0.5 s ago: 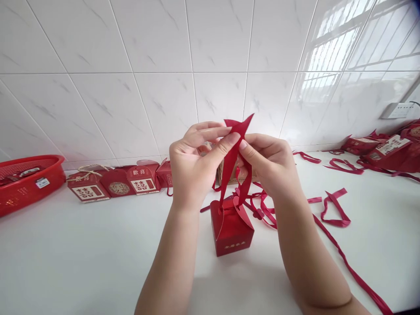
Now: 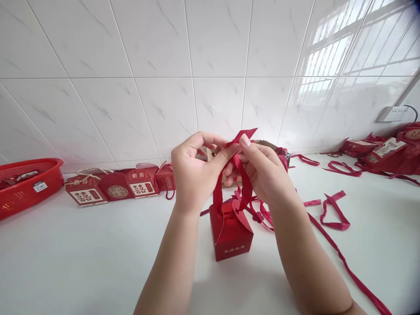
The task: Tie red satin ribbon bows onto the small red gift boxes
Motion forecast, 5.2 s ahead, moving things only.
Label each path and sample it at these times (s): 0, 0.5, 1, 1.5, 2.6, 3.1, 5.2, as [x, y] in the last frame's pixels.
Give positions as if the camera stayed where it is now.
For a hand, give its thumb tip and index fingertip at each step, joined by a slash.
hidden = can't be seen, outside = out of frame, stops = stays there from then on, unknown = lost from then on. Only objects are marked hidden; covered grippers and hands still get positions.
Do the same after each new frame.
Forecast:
small red gift box: [231, 233] [231, 233] [231, 233] [231, 233] [231, 233] [231, 233] [223, 228]
red satin ribbon: [234, 166] [232, 171] [238, 173] [237, 175] [229, 174] [230, 184] [219, 209]
left hand: [239, 144]/[227, 147] [243, 159]/[240, 160] [244, 178]/[239, 180] [244, 152]/[230, 181] [232, 153]/[230, 168] [228, 152]/[227, 163] [191, 148]/[193, 155]
right hand: [242, 137]/[229, 167] [244, 137]/[230, 151] [248, 143]/[241, 164] [247, 153]/[234, 163] [238, 179]/[227, 193] [263, 215]/[249, 227] [263, 222]/[279, 243]

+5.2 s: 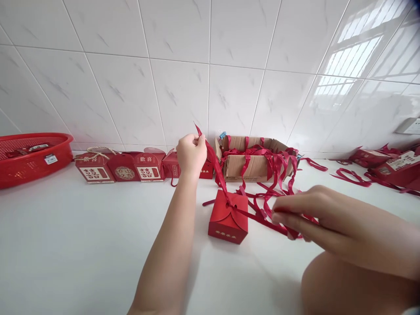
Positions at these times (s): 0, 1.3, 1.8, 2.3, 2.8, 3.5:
small red gift box: [228, 218] [235, 214] [235, 214] [235, 214] [235, 214] [234, 227]
red satin ribbon: [228, 199] [240, 200] [240, 198] [254, 188] [257, 186] [267, 184]
left hand: [203, 136]/[204, 144] [232, 174]/[217, 196] [226, 177]/[233, 187] [248, 145]/[253, 154] [253, 123]/[259, 134] [227, 170]/[225, 152]
right hand: [280, 215]/[293, 238] [283, 195]/[291, 224] [265, 186]/[269, 198] [276, 156]/[276, 170] [286, 139]/[278, 154] [295, 136]/[284, 149]

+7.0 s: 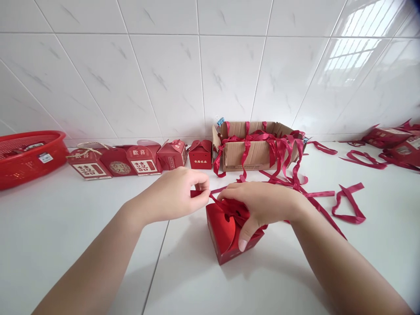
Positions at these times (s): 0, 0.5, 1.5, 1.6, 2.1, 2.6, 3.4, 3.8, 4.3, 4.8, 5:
small red gift box: [233, 231] [232, 231] [237, 230] [236, 230] [237, 229] [237, 229] [240, 230] [240, 230] [238, 227] [236, 225] [232, 220]
red satin ribbon: [224, 207] [219, 205] [212, 205] [212, 204] [220, 206] [212, 204] [254, 213] [255, 213] [244, 213] [235, 209] [233, 206]
left hand: [203, 193]/[198, 202] [193, 194]/[186, 201] [172, 198]/[160, 205] [174, 195]/[161, 202] [176, 186]/[170, 186] [168, 148]/[171, 146] [258, 232]/[256, 213] [257, 235]/[255, 213] [220, 212]/[219, 201] [189, 210]/[184, 218] [187, 208]/[183, 214]
right hand: [239, 251]/[232, 213] [241, 255]/[228, 215] [239, 251]/[234, 213] [240, 251]/[235, 213] [249, 203]/[262, 209] [253, 225]/[271, 224] [279, 212]/[290, 220] [288, 208]/[297, 217] [283, 199]/[290, 203] [286, 198]/[291, 197] [287, 196]/[293, 195]

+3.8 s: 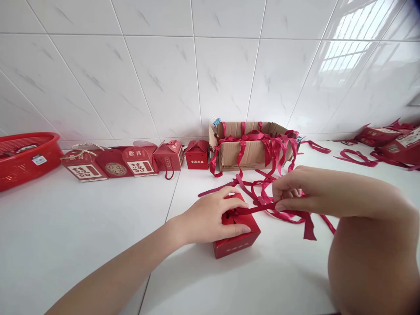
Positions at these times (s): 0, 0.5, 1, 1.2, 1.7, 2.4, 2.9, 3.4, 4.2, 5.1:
small red gift box: [234, 228] [233, 226] [231, 223] [227, 218] [227, 226] stops
red satin ribbon: [249, 211] [238, 211] [230, 208] [227, 205] [230, 207] [229, 176] [229, 179] [238, 168] [229, 207] [234, 208]
left hand: [251, 232]/[250, 212] [215, 211]/[215, 200] [185, 210]/[180, 217] [183, 208]/[179, 213] [186, 171]/[188, 176] [215, 121]/[209, 139] [219, 121]/[214, 141] [253, 148]/[255, 144] [220, 210]/[217, 209] [224, 208]/[219, 206]
right hand: [280, 205]/[289, 214] [275, 197]/[282, 200] [278, 196]/[283, 195] [280, 194]/[285, 193] [291, 211]/[279, 218] [257, 137]/[254, 144] [276, 128]/[273, 135] [257, 142]/[254, 152] [238, 207]/[247, 210] [259, 217]/[261, 217]

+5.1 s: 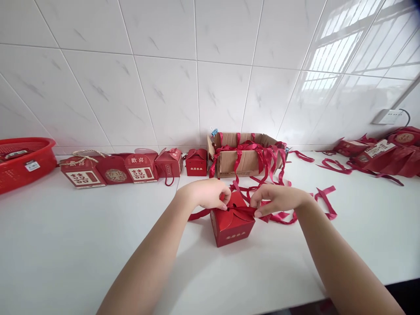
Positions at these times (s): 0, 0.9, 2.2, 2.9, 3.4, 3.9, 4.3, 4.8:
red satin ribbon: [235, 209] [239, 199] [235, 202] [236, 205] [238, 200] [240, 197] [242, 198] [244, 197]
left hand: [226, 209]/[222, 208] [233, 196]/[225, 201] [221, 212]/[219, 209] [241, 185]/[242, 184] [238, 206]/[229, 204] [239, 208]/[237, 197] [242, 200]/[239, 194] [241, 195]/[240, 194]
right hand: [257, 215]/[259, 216] [245, 195]/[244, 196] [239, 201]/[235, 208] [233, 207]/[234, 217] [234, 202]/[241, 201] [238, 200]/[245, 194] [240, 196]/[239, 196] [237, 201]/[236, 196]

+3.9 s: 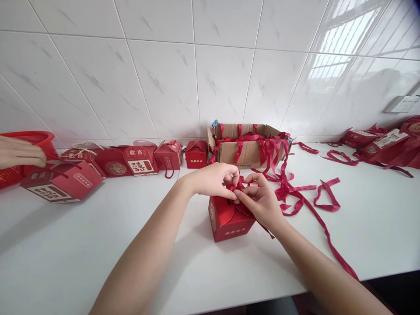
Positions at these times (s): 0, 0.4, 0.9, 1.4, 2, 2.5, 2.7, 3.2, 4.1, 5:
small red gift box: [231, 217] [237, 210] [237, 208] [238, 207] [233, 208] stops
red satin ribbon: [239, 188] [241, 189] [243, 188] [243, 190] [241, 193] [238, 192] [239, 191] [236, 195] [230, 194] [231, 195]
left hand: [237, 199]/[236, 188] [241, 191]/[238, 185] [240, 186]/[240, 185] [238, 184]/[239, 184] [233, 191]/[231, 192] [228, 189]/[232, 191] [228, 190]/[232, 192] [232, 189]/[237, 190] [225, 186]/[229, 185] [228, 191]/[230, 192]
right hand: [237, 191]/[245, 186] [240, 187]/[238, 187] [236, 192]/[236, 188] [240, 187]/[239, 194] [239, 185]/[233, 194] [247, 186]/[246, 185] [250, 185]/[249, 187] [242, 183]/[237, 182] [254, 191]/[233, 193] [254, 191]/[233, 195]

